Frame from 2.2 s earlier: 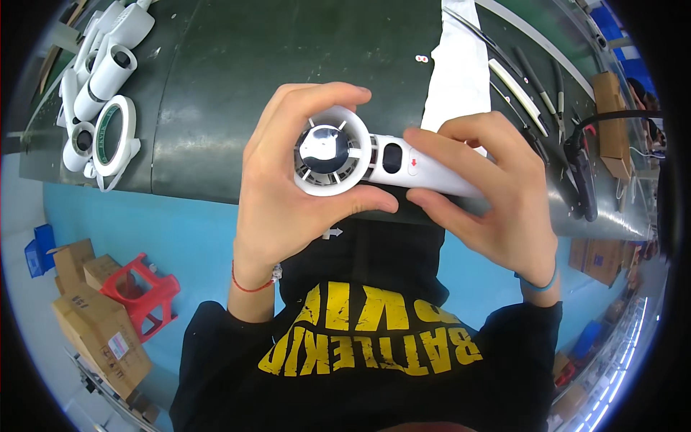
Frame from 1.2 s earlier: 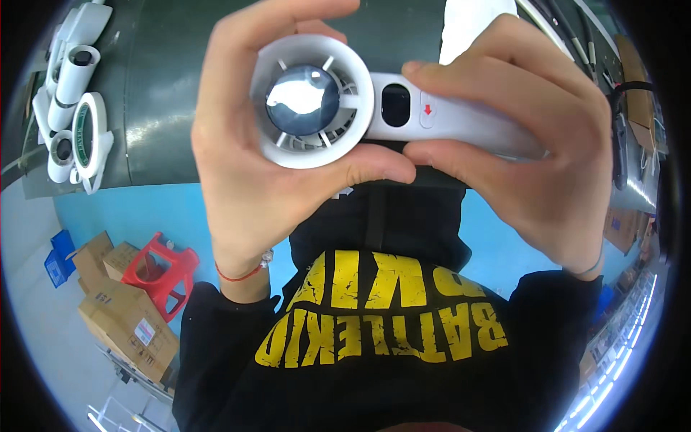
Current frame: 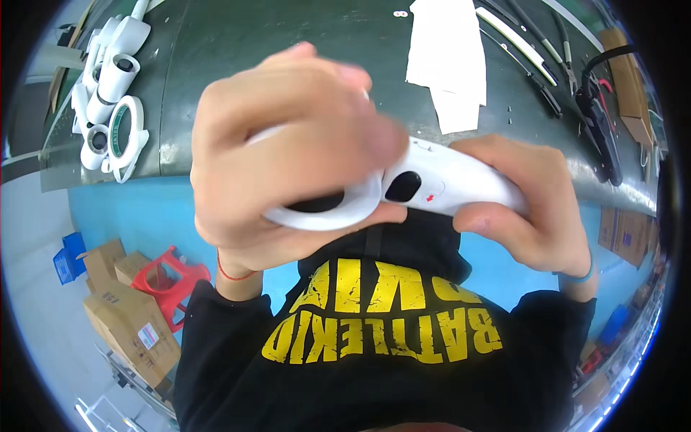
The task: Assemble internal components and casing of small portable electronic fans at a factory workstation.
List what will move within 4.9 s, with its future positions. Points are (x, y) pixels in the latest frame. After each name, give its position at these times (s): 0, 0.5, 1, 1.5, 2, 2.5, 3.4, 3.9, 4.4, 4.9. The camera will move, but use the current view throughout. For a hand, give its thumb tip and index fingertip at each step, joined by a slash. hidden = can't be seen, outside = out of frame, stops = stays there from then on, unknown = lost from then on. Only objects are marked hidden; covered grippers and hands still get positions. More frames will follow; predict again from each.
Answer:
white handheld fan body: (362, 189) (382, 178) (380, 148) (380, 129) (385, 121) (376, 134) (349, 123) (328, 109) (342, 102) (337, 126)
white fan handle cover: (448, 180) (459, 194) (448, 179) (439, 185) (438, 183) (430, 201) (410, 164) (410, 137) (458, 82) (419, 89)
small white switch button with red arrow: (432, 197) (446, 208) (438, 184) (431, 179) (430, 178) (423, 189) (404, 152) (403, 128) hidden hidden
left hand: (378, 210)/(375, 112) (420, 225)/(403, 130) (427, 212)/(365, 36) (419, 186)/(319, 46) unknown
right hand: (452, 258)/(445, 168) (441, 239)/(466, 187) (441, 202)/(451, 183) (430, 196)/(430, 184) (428, 194)/(424, 186) (442, 203)/(406, 197) (400, 200)/(403, 133) (399, 172)/(411, 102) (445, 30)/(417, 66) (378, 60)/(378, 88)

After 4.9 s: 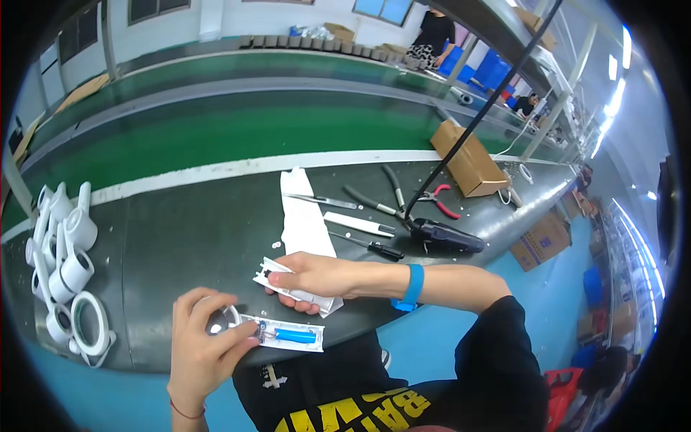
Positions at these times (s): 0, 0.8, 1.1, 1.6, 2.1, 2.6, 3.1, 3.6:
white handheld fan body: (254, 328) (253, 317) (245, 314) (232, 322) (228, 314) (227, 317) (235, 318) (244, 326)
white fan handle cover: (297, 287) (300, 304) (279, 324) (251, 330) (259, 316) (258, 321) (284, 334) (282, 334)
left hand: (249, 345)/(249, 329) (268, 337)/(245, 289) (265, 343)/(246, 288) (237, 345)/(233, 294) (242, 333)/(233, 289) (239, 336)/(230, 297) (260, 333)/(211, 274) (261, 336)/(226, 297)
right hand: (266, 277)/(271, 294) (302, 323)/(279, 286) (287, 344)/(263, 305) (253, 352)/(244, 304) (269, 331)/(246, 293) (266, 340)/(241, 297) (281, 347)/(266, 323) (281, 344)/(285, 339)

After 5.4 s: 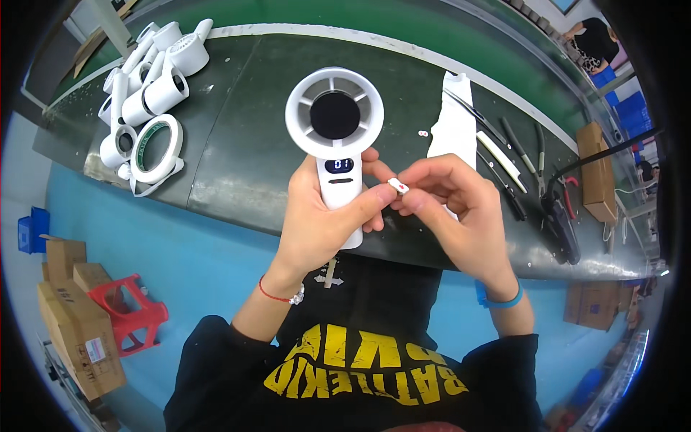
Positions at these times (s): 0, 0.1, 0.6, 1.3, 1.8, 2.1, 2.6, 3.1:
white handheld fan body: (336, 138) (329, 144) (348, 163) (298, 148) (300, 133) (276, 129) (290, 116) (275, 126)
white fan handle cover: (342, 197) (339, 201) (347, 214) (313, 194) (314, 187) (293, 178) (301, 173) (286, 175)
small white switch button with red arrow: (398, 186) (398, 191) (402, 202) (364, 187) (362, 178) (337, 162) (349, 155) (332, 167)
left hand: (386, 192)/(370, 155) (385, 198)/(369, 158) (395, 210)/(379, 164) (355, 191)/(336, 157) (355, 181)/(341, 152) (328, 162)/(309, 132) (336, 158)/(320, 130) (323, 165)/(312, 142)
right hand: (404, 200)/(403, 178) (401, 205)/(404, 179) (416, 217)/(418, 202) (394, 224)/(401, 214) (502, 275)/(495, 276) (490, 270)/(485, 270) (486, 264)/(477, 268) (491, 271)/(485, 270)

